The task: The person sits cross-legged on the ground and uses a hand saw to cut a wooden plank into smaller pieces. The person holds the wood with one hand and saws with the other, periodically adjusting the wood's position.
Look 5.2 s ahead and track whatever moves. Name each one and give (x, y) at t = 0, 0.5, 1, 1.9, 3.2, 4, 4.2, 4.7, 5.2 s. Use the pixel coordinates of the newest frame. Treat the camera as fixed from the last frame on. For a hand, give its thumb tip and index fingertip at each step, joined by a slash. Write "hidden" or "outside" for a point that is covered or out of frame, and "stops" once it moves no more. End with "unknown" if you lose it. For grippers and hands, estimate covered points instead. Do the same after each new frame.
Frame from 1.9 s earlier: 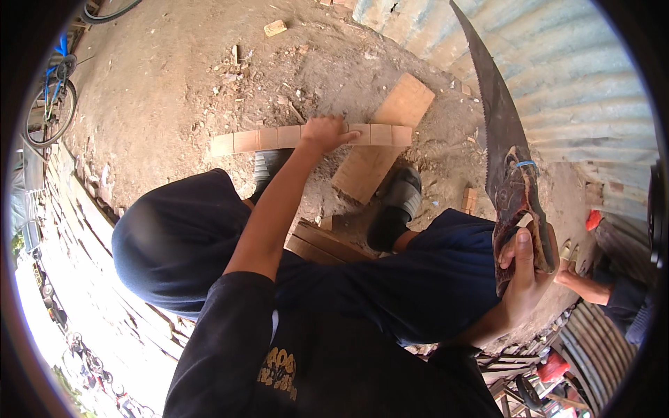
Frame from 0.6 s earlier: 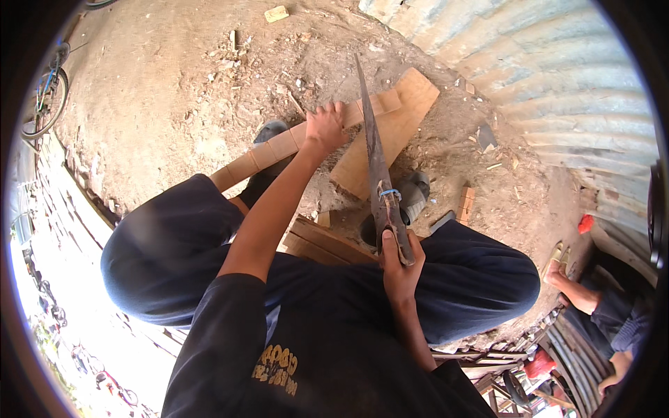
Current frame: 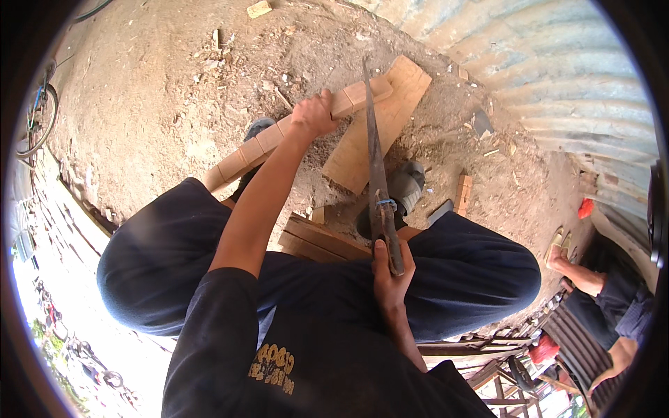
hand saw with dark handle: (377, 178) (369, 172) (362, 164) (360, 164) (359, 157) (361, 160) (362, 159) (360, 151) (358, 148)
left hand: (336, 122)/(322, 98) (336, 122)/(324, 96) (338, 121)/(345, 95) (339, 120)/(349, 95) (340, 121)/(325, 94) (348, 106)/(326, 103) (350, 102)/(320, 109) (352, 96)/(320, 106) (349, 93)/(330, 102)
right hand: (377, 243)/(380, 248) (364, 230)/(369, 241) (354, 218)/(359, 228) (350, 217)/(357, 229) (347, 209)/(356, 224) (350, 211)/(355, 225) (350, 209)/(355, 219) (348, 201)/(353, 215) (346, 195)/(350, 210)

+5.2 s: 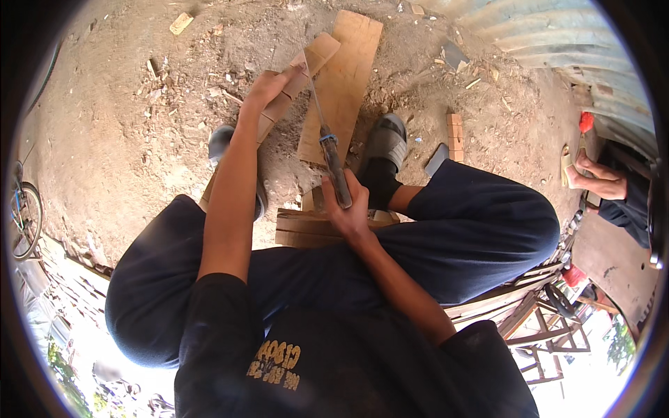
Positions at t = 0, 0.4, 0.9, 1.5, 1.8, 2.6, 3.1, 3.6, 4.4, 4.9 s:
hand saw with dark handle: (322, 123) (324, 132) (325, 129) (329, 128) (331, 126) (336, 125) (338, 124) (336, 123) (340, 121) (339, 129)
right hand: (325, 177)/(334, 190) (325, 183)/(330, 193) (328, 183)/(332, 191) (337, 181)/(340, 190) (340, 180)/(344, 188) (349, 178)/(352, 184) (353, 177)/(354, 181) (351, 177)/(354, 182) (356, 174)/(359, 179) (353, 183)/(357, 190)

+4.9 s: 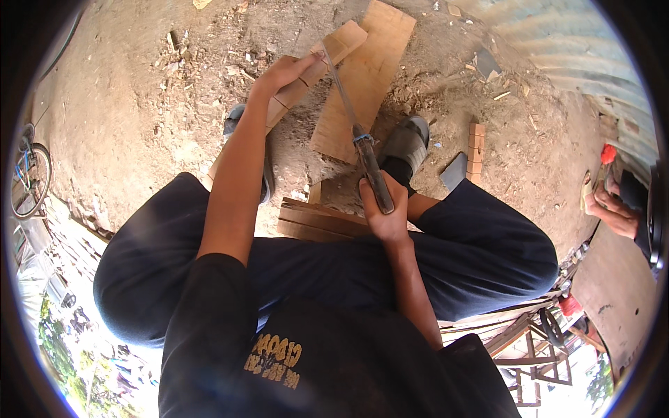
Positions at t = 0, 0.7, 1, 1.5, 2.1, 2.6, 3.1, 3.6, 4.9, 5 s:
hand saw with dark handle: (355, 124) (354, 127) (353, 123) (353, 124) (349, 115) (351, 127) (347, 105) (347, 112) (349, 120) (353, 119)
right hand: (363, 183)/(366, 190) (360, 183)/(363, 191) (358, 180)/(359, 187) (357, 179)/(359, 187) (353, 173)/(356, 180) (353, 178)/(355, 183) (351, 166)/(354, 170) (349, 169)/(351, 174) (355, 175)/(356, 181) (356, 176)/(357, 183)

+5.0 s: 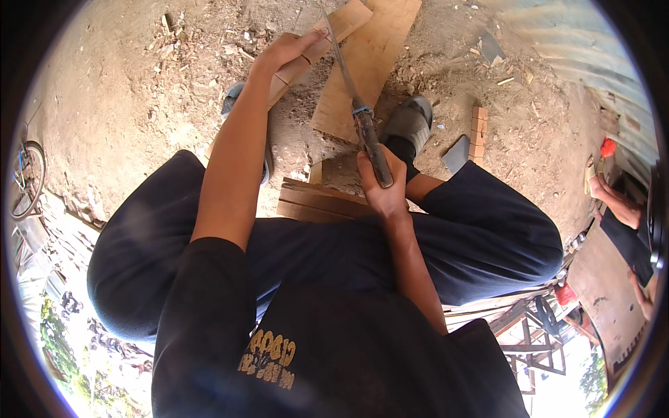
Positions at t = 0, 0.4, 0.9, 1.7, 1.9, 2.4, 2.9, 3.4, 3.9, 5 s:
hand saw with dark handle: (355, 97) (353, 93) (351, 104) (365, 148) (361, 146) (370, 171) (365, 160) (379, 171) (369, 153) (378, 169)
right hand: (359, 155)/(360, 162) (357, 150)/(359, 155) (351, 162)/(354, 165) (368, 214)/(371, 219) (364, 215)/(369, 221) (372, 239)/(377, 247) (372, 231)/(377, 241) (385, 238)/(392, 250) (382, 228)/(387, 239) (381, 236)/(386, 246)

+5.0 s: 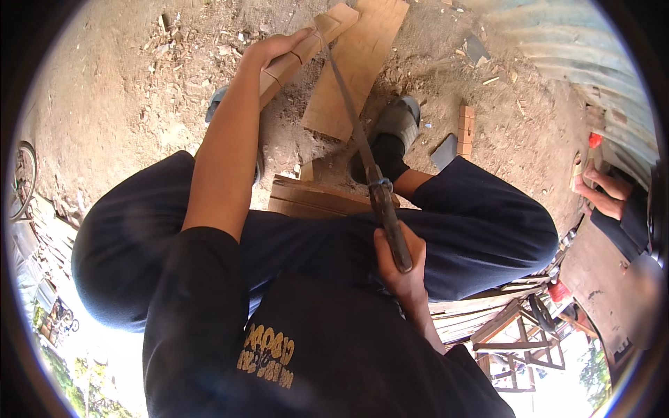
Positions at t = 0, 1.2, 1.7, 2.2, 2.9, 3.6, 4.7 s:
hand saw with dark handle: (369, 160) (366, 154) (364, 160) (355, 141) (358, 147) (361, 148) (360, 166)
right hand: (375, 227)/(380, 236) (378, 223)/(383, 233) (368, 224)/(374, 233) (367, 215)/(370, 223) (367, 218)/(372, 226) (370, 217)/(375, 226) (366, 235)/(373, 244)

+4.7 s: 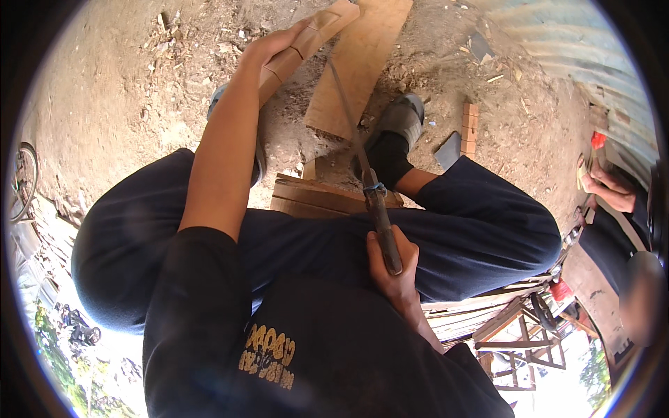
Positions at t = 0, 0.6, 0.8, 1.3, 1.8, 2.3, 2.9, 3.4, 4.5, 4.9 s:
hand saw with dark handle: (365, 166) (363, 161) (369, 168) (361, 169) (372, 174) (363, 149) (366, 157) (365, 154) (366, 171) (369, 169)
left hand: (309, 22)/(300, 32) (311, 22)/(301, 31) (311, 21)/(302, 31) (311, 21)/(301, 31) (298, 19)/(288, 26) (295, 19)/(286, 29) (294, 20)/(286, 29) (294, 20)/(286, 30) (293, 19)/(282, 27) (298, 19)/(288, 29)

